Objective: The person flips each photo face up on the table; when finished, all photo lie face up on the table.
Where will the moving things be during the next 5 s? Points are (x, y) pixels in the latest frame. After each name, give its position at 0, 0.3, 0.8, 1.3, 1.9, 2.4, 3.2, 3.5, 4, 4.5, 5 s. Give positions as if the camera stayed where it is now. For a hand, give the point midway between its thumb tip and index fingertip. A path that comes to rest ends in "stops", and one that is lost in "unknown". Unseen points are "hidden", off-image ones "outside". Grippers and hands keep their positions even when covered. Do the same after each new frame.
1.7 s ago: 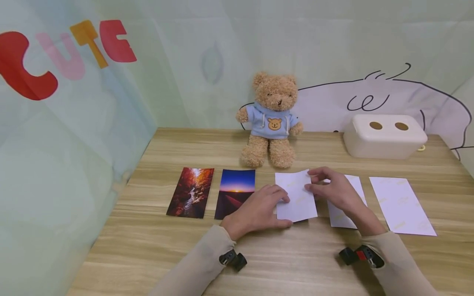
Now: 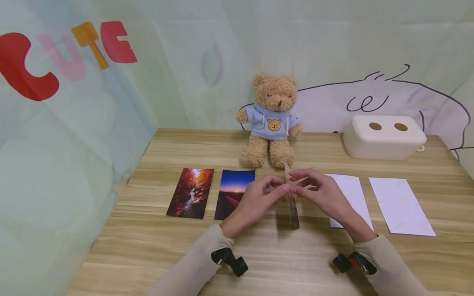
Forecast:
left hand: (279, 185) (278, 186) (271, 187) (265, 184) (264, 182) (266, 191) (266, 193) (266, 193) (268, 192) (292, 196) (313, 198)
right hand: (281, 181) (281, 182) (283, 181) (291, 179) (291, 182) (292, 185) (292, 186) (291, 187) (294, 185) (310, 177) (334, 174)

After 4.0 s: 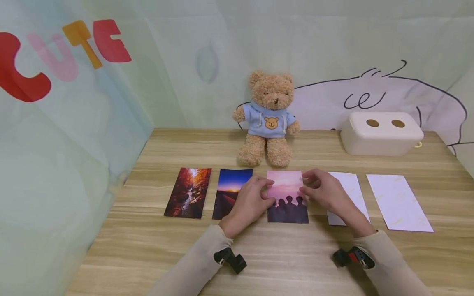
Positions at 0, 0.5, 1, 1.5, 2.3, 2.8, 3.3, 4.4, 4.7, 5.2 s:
left hand: (265, 191) (289, 195) (311, 196) (324, 202) (329, 208) (327, 211) (327, 210) (327, 208) (327, 208) (330, 206)
right hand: (291, 183) (307, 176) (331, 171) (339, 175) (340, 177) (340, 176) (343, 176) (349, 185) (348, 183) (347, 178)

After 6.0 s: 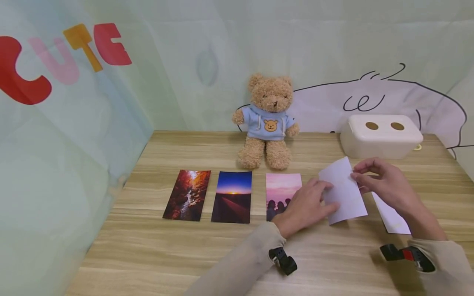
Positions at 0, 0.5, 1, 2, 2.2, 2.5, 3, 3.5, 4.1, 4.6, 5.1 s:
family portrait photo: (342, 191) (338, 190) (337, 192) (336, 189) (335, 187) (335, 184) (337, 184) (335, 181) (337, 182) (338, 187) (338, 194)
left hand: (324, 194) (323, 187) (322, 183) (320, 176) (319, 177) (314, 180) (310, 180) (306, 178) (306, 177) (307, 179) (309, 188)
right hand: (343, 172) (333, 167) (328, 168) (320, 175) (319, 175) (319, 175) (324, 172) (339, 167) (337, 171) (337, 175) (337, 182)

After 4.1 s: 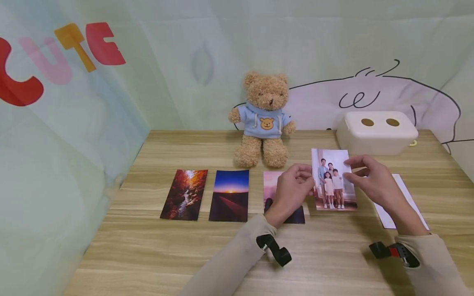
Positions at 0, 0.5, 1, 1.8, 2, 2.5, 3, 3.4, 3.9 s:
family portrait photo: (333, 179) (334, 184) (335, 191) (335, 195) stops
left hand: (303, 174) (304, 177) (306, 185) (307, 190) (308, 192) (308, 193) (308, 195) (307, 195) (313, 193)
right hand: (334, 168) (334, 172) (333, 179) (332, 184) (332, 185) (333, 186) (332, 186) (333, 186) (341, 180)

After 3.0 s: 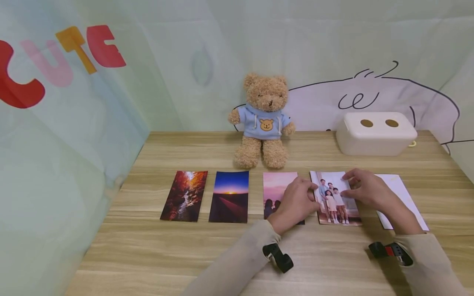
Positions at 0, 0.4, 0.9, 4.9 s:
left hand: (308, 196) (307, 196) (313, 194) (377, 217)
right hand: (332, 187) (333, 187) (341, 181) unknown

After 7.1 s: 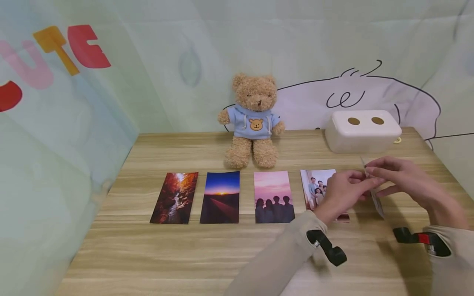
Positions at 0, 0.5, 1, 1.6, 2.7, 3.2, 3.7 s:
left hand: (363, 178) (349, 179) (346, 179) (343, 178) (342, 189) stops
right hand: (355, 168) (362, 167) (369, 169) (375, 176) unknown

